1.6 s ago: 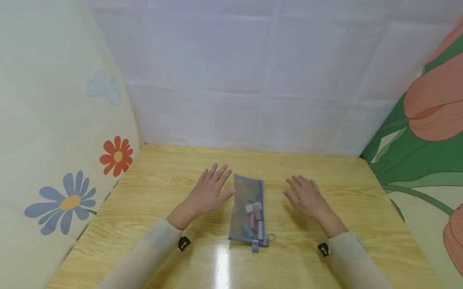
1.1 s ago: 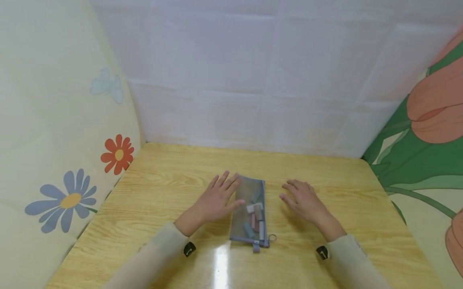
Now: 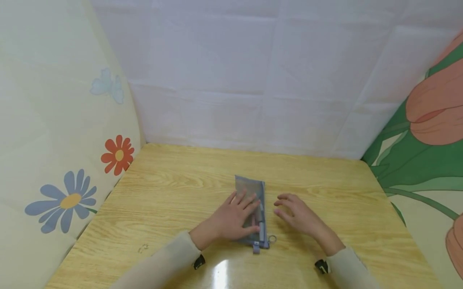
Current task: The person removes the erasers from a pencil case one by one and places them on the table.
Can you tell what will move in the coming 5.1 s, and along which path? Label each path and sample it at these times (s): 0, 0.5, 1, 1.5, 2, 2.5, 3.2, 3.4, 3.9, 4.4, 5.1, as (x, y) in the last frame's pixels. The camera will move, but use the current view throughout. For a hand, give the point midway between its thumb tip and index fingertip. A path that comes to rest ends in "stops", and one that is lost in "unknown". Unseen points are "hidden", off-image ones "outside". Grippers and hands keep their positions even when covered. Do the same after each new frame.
right hand: (267, 208) (264, 217) (261, 227) (260, 236) (259, 241) (260, 242) (262, 239) (261, 236) (260, 228) (259, 223) (259, 215)

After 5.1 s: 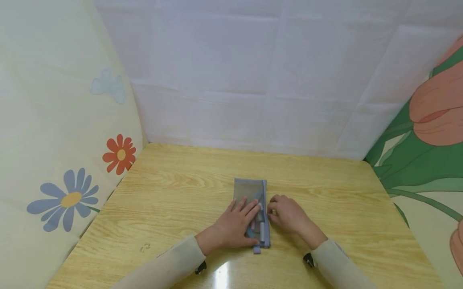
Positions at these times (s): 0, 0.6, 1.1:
right hand: (260, 215) (261, 207) (261, 202)

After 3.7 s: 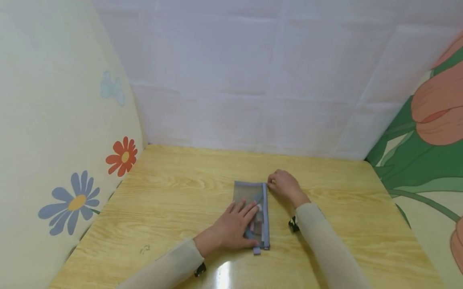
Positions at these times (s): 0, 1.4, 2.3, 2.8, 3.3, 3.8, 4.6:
right hand: (261, 185) (261, 184) (266, 203) (264, 221) stops

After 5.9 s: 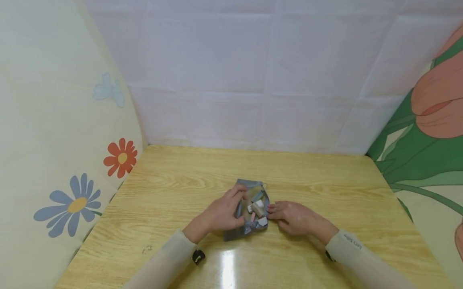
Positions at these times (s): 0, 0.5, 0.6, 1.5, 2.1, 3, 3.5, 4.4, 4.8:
tan eraser: (258, 210) (258, 210) (258, 210) (258, 210) (258, 210) (256, 210) (262, 207) (276, 202) (283, 200)
right hand: (263, 218) (261, 216) (261, 215) (254, 207) (250, 209) (250, 210) (256, 207) (270, 202) (277, 201)

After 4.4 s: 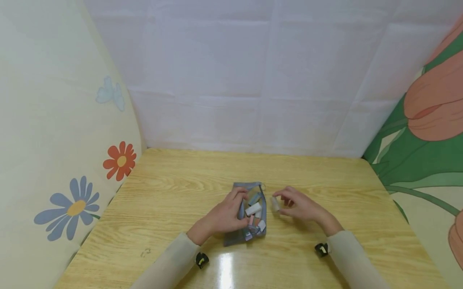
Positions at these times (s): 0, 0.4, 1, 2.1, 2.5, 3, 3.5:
tan eraser: (275, 204) (281, 202) (288, 202) (294, 200) stops
right hand: (268, 204) (275, 202) (282, 203) (288, 200) stops

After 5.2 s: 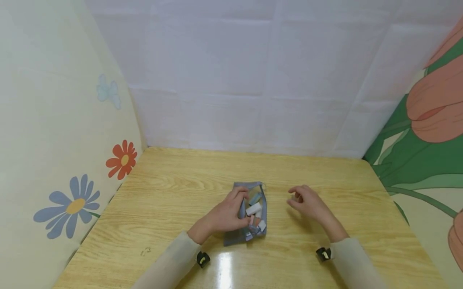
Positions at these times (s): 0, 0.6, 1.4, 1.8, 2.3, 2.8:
right hand: (280, 197) (275, 197) (265, 199) (260, 200) (256, 202) (252, 205)

